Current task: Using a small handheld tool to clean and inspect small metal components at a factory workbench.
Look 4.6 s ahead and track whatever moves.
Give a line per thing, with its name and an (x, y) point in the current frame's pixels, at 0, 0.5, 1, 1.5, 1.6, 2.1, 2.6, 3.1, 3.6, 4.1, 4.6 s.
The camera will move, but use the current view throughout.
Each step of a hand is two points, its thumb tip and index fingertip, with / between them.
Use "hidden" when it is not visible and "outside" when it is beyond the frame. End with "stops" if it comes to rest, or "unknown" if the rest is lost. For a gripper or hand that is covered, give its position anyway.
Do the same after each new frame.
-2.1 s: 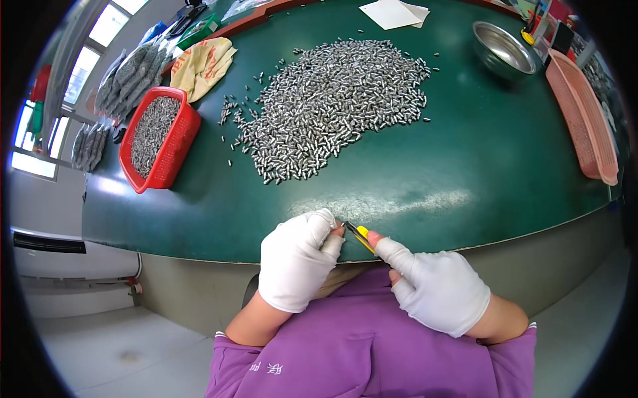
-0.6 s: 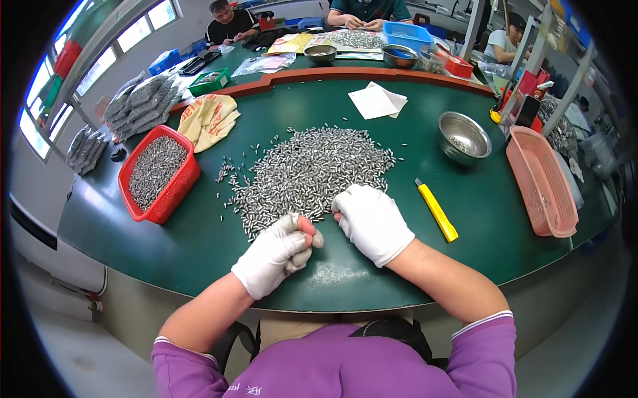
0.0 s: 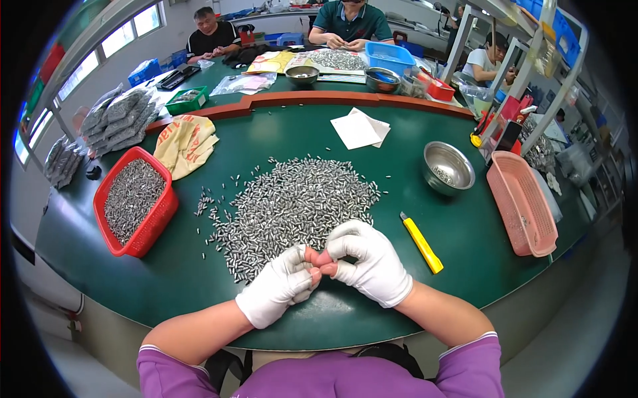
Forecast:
small metal cylinder: (320, 268) (321, 256) (320, 259) (320, 259) (320, 260) (315, 257) (311, 255) hidden hidden hidden hidden
small metal cylinder: hidden hidden hidden hidden hidden hidden hidden (324, 247) (320, 260) stops
left hand: (318, 272)/(317, 263) (313, 261)/(313, 259) (313, 258)/(315, 257) (316, 258)/(312, 261) (316, 261)/(313, 264) (312, 256)/(315, 261) (307, 252)/(313, 256) (308, 256)/(315, 255) (315, 257)/(319, 257) (316, 259)/(323, 257) (312, 256)/(316, 260)
right hand: (321, 270)/(324, 255) (324, 260)/(321, 243) (325, 262)/(323, 251) (324, 262)/(323, 251) (324, 264)/(324, 252) (332, 250)/(331, 242) (328, 257)/(326, 251) (330, 252)/(330, 243) (324, 264)/(327, 253) (320, 266)/(328, 249) (321, 269)/(324, 255)

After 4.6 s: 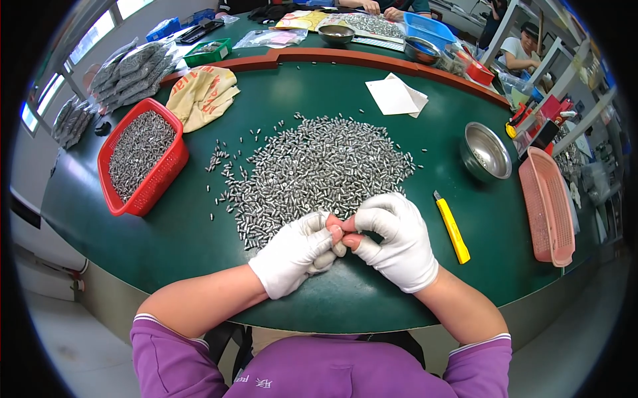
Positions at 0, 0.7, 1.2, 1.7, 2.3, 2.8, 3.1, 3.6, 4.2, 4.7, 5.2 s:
yellow utility knife: (452, 228) (452, 228) (452, 228) (452, 228) (452, 228) (452, 228) (452, 228) (452, 228) (452, 228) (446, 223) (399, 314)
small metal cylinder: hidden hidden hidden hidden hidden (350, 239) (346, 232) (348, 237) (343, 228) (337, 269) (331, 292)
left hand: (338, 226)/(340, 231) (332, 221)/(340, 218) (344, 235)/(349, 232) (341, 228)/(342, 233) (334, 225)/(344, 223) (345, 237)/(344, 237) (342, 229)/(341, 236) (344, 237)/(340, 236) (339, 224)/(341, 231) (332, 273)/(327, 269) (321, 296)/(322, 290)
right hand: (346, 241)/(352, 227) (370, 224)/(373, 220) (349, 240)/(349, 224) (354, 234)/(356, 223) (367, 226)/(367, 221) (353, 243)/(357, 229) (356, 235)/(364, 224) (354, 236)/(362, 230) (390, 179)/(397, 177) (447, 223)/(460, 211) (401, 331)/(404, 297)

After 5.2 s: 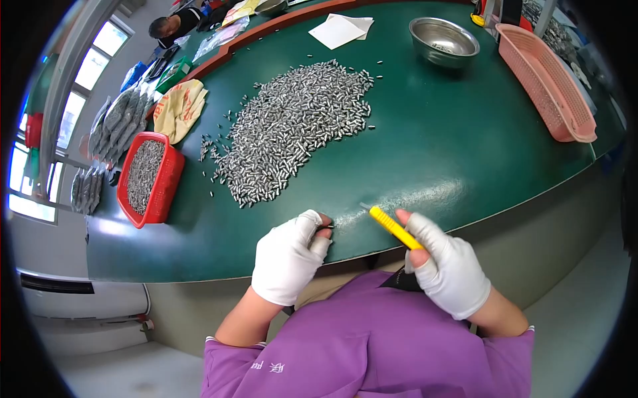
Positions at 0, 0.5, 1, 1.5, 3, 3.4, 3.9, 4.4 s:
yellow utility knife: (397, 229) (356, 240) (354, 241) (350, 271) (444, 150) (444, 145) (458, 137) (396, 237)
small metal cylinder: (332, 227) (333, 227) (333, 230) (337, 230) (207, 212) (300, 227) (327, 231) (326, 233)
left hand: (323, 234)/(322, 227) (325, 234)/(323, 232) (326, 237)/(323, 236) (320, 233)/(322, 230) (200, 218)/(209, 212) (296, 233)/(294, 229) (323, 235)/(318, 232) (322, 238)/(320, 236)
right hand: (409, 250)/(404, 211) (384, 280)/(364, 235) (385, 284)/(365, 240) (389, 300)/(362, 268) (310, 315)/(276, 303) (440, 171)/(452, 134) (462, 161)/(469, 143) (407, 262)/(401, 214)

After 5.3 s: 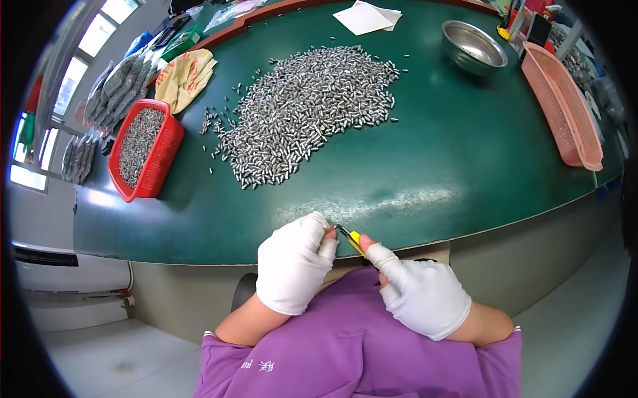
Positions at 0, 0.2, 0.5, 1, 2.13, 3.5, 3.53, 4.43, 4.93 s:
yellow utility knife: (358, 244) (357, 242) (357, 246) (373, 218) (476, 122) stops
small metal cylinder: hidden hidden hidden hidden hidden (342, 120) (342, 120) (332, 154) (331, 156)
left hand: (328, 233)/(323, 233) (329, 233)/(323, 233) (329, 236)/(323, 235) (324, 231)/(321, 230) (291, 127)/(299, 119) (303, 136)/(314, 127) (304, 135)/(313, 127) (328, 156)/(333, 151) (329, 156)/(330, 152)
right hand: (384, 283)/(365, 236) (387, 280)/(366, 234) (384, 283)/(366, 239) (410, 252)/(388, 205) (354, 138)/(345, 127) (350, 124)/(347, 114) (349, 125)/(347, 114) (333, 157)/(341, 140) (332, 163)/(340, 144)

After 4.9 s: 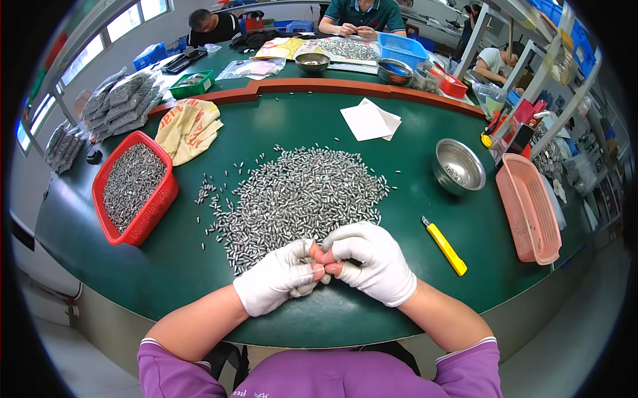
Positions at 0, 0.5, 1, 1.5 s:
left hand: (322, 266)/(322, 260) (320, 263)/(322, 262) (315, 255)/(319, 257) (318, 260)/(318, 262)

